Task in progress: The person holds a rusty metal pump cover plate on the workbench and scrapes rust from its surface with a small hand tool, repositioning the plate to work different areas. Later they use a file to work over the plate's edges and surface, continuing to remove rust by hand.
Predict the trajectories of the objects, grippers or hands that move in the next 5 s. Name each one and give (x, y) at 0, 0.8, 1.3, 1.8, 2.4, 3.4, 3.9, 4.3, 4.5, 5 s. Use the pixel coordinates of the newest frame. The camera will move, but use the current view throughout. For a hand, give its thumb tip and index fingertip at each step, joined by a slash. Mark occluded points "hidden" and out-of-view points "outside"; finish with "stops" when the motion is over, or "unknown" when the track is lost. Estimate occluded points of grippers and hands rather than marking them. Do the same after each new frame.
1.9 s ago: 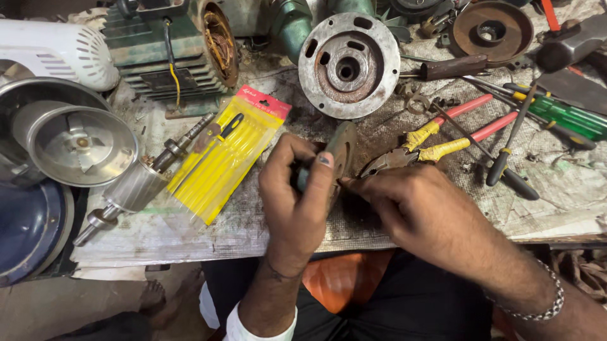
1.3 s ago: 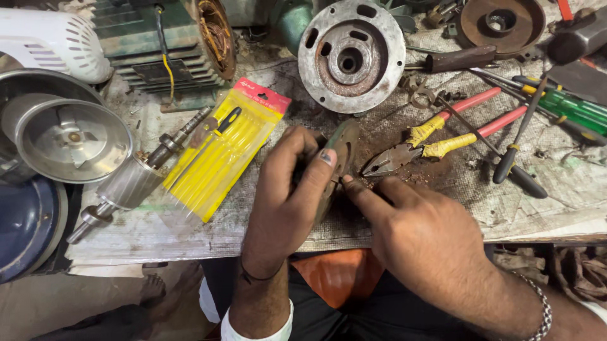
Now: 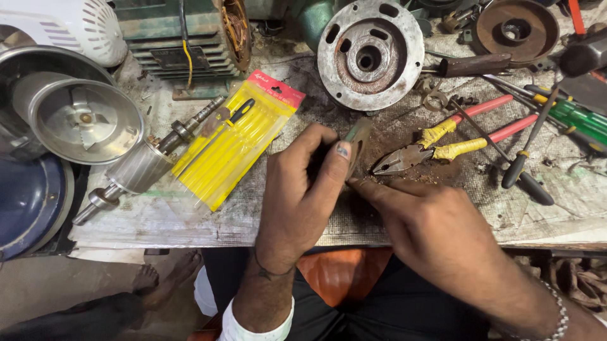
rusty round pump cover plate: (349, 156) (351, 151) (345, 150) (350, 148) (349, 147) (348, 157) (346, 154) (341, 154) (339, 153) (331, 160)
small file with black and yellow handle: (375, 194) (378, 183) (375, 188) (379, 186) (379, 187) (376, 195) (372, 193) (368, 188) stops
left hand: (345, 147)/(339, 158) (341, 150)/(337, 153) (333, 147)/(329, 151) (340, 145)/(335, 156) (339, 146)/(334, 156) (348, 151)/(336, 149) (336, 148)/(328, 162) (328, 138)/(321, 156) (327, 135)/(323, 156) (313, 131)/(318, 149)
right hand: (387, 213)/(357, 180) (391, 205)/(368, 184) (382, 212)/(355, 170) (378, 201)/(355, 179) (386, 200)/(363, 177) (381, 213)/(360, 189) (370, 203)/(351, 181) (377, 203)/(349, 175) (374, 202)/(351, 180) (376, 211)/(340, 170)

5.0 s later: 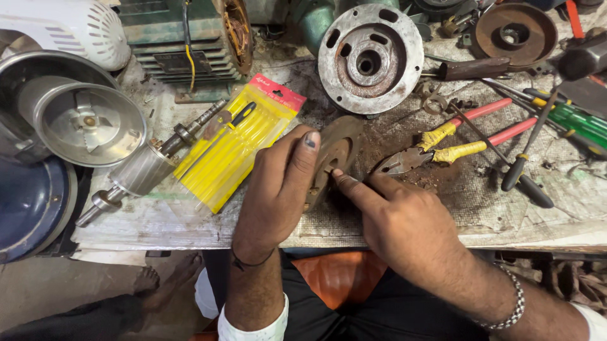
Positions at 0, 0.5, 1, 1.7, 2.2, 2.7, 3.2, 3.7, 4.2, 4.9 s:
rusty round pump cover plate: (331, 163) (328, 162) (325, 153) (350, 157) (331, 157) (328, 156) stops
small file with black and yellow handle: (365, 188) (365, 187) (361, 178) (378, 188) (365, 182) (364, 183) (365, 182) (366, 187) stops
left hand: (313, 134)/(318, 152) (306, 128)/(316, 139) (306, 126)/(307, 147) (336, 142)/(333, 161) (313, 134)/(309, 157) (306, 129)/(307, 149) (300, 134)/(305, 155) (305, 128)/(308, 142) (303, 132)/(305, 149) (307, 131)/(307, 149)
right hand: (376, 213)/(341, 173) (370, 214)/(336, 177) (366, 204)/(332, 162) (388, 203)/(377, 187) (373, 197)/(351, 177) (375, 206)/(344, 175) (372, 193)/(344, 174) (372, 214)/(339, 173) (370, 213)/(340, 170) (364, 210)/(339, 168)

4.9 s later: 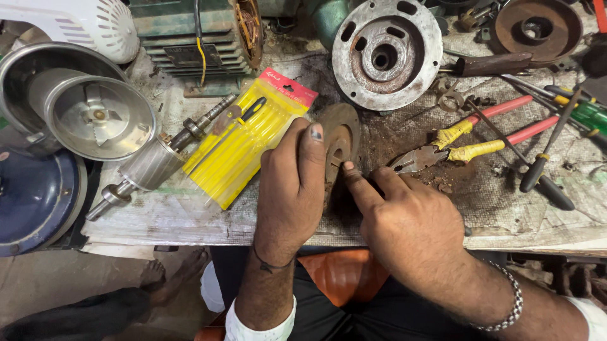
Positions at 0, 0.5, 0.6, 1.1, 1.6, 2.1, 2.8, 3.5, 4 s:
rusty round pump cover plate: (337, 152) (343, 151) (346, 152) (350, 145) (342, 151) (350, 164) (336, 167) (352, 164) (342, 122)
small file with black and yellow handle: (377, 186) (379, 183) (382, 184) (384, 169) (378, 178) (485, 149) (499, 150) stops
left hand: (318, 128)/(317, 145) (329, 129)/(323, 150) (332, 132)/(328, 155) (340, 133)/(333, 152) (333, 132)/(327, 147) (363, 186)/(348, 156) (376, 200)/(336, 143) (330, 179)/(336, 143) (320, 145)/(345, 125)
right hand: (373, 209)/(349, 165) (393, 195)/(374, 173) (398, 195)/(384, 175) (394, 182)/(372, 165) (382, 190)/(368, 172) (489, 154)/(482, 133) (488, 158)/(484, 133) (486, 158)/(480, 133) (492, 161)/(486, 134)

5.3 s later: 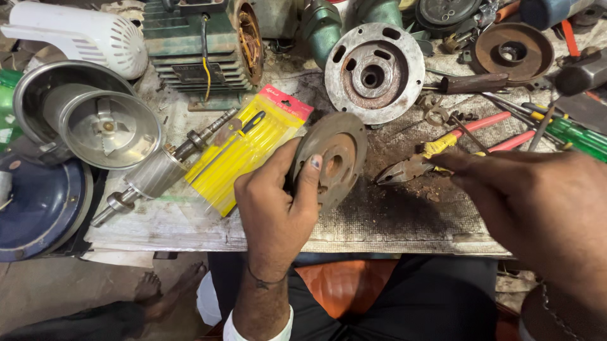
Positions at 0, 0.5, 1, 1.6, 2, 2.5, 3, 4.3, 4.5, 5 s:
rusty round pump cover plate: (329, 163) (348, 164) (347, 165) (358, 158) (340, 169) (342, 174) (339, 173) (337, 191) (334, 188) (340, 177)
small file with black and yellow handle: (460, 171) (389, 184) (379, 175) (392, 188) (378, 186) (379, 196) (372, 206) (379, 203) (377, 210) (379, 196)
left hand: (316, 158)/(304, 138) (342, 160)/(338, 126) (334, 151)/(349, 132) (355, 150)/(358, 139) (321, 162)/(328, 142) (328, 159)/(330, 160) (326, 158)/(323, 173) (329, 164)/(333, 177) (324, 151)/(326, 183) (339, 157)/(317, 135)
right hand: (455, 177)/(449, 165) (397, 202)/(385, 184) (391, 191)/(377, 171) (406, 207)/(386, 188) (386, 201)/(369, 186) (380, 206)/(363, 193) (375, 226)/(351, 179) (388, 214)/(373, 200) (387, 228)/(367, 206) (390, 213)/(375, 194)

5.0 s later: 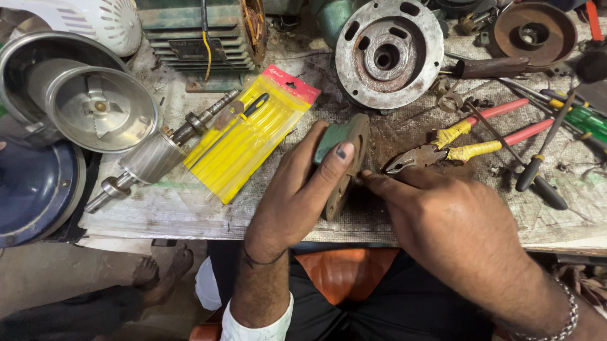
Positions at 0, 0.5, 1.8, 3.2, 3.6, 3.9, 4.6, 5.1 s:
rusty round pump cover plate: (345, 165) (345, 164) (339, 169) (350, 165) (348, 166) (346, 166) (342, 160) (351, 153)
small file with black and yellow handle: (384, 186) (384, 186) (383, 185) (392, 186) (390, 185) (387, 188) (597, 134) (451, 218)
left hand: (347, 144)/(322, 121) (346, 134)/(347, 140) (343, 157)/(334, 115) (357, 160)/(357, 151) (353, 159)/(352, 150) (345, 153)/(340, 153) (333, 141)/(336, 148) (348, 139)/(346, 119)
right hand: (395, 202)/(380, 184) (390, 201)/(374, 180) (394, 199)/(378, 182) (408, 213)/(392, 193) (395, 211)/(378, 186) (399, 211)/(381, 187) (582, 112)/(584, 80) (404, 200)/(401, 192)

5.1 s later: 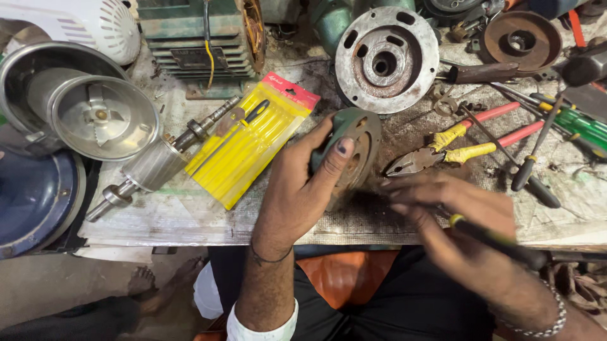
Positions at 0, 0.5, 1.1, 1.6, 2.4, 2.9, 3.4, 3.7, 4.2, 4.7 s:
rusty round pump cover plate: (351, 157) (374, 172) (371, 168) (375, 166) (367, 174) stops
small file with black and yellow handle: (451, 218) (450, 260) (491, 264) (471, 254) (454, 256) (478, 255) (454, 261) (426, 244) (441, 235) (436, 239)
left hand: (349, 143)/(345, 124) (365, 167)/(369, 138) (371, 167)/(385, 120) (367, 167)/(381, 123) (351, 167)/(383, 122) (345, 159)/(375, 119) stops
right hand: (404, 202)/(401, 194) (399, 225)/(416, 229) (427, 207)/(445, 217) (413, 215)/(427, 213) (407, 219)/(412, 221) (419, 210)/(430, 214) (406, 216)/(412, 222) (415, 228)/(398, 213) (405, 216)/(403, 218) (398, 214)/(398, 214)

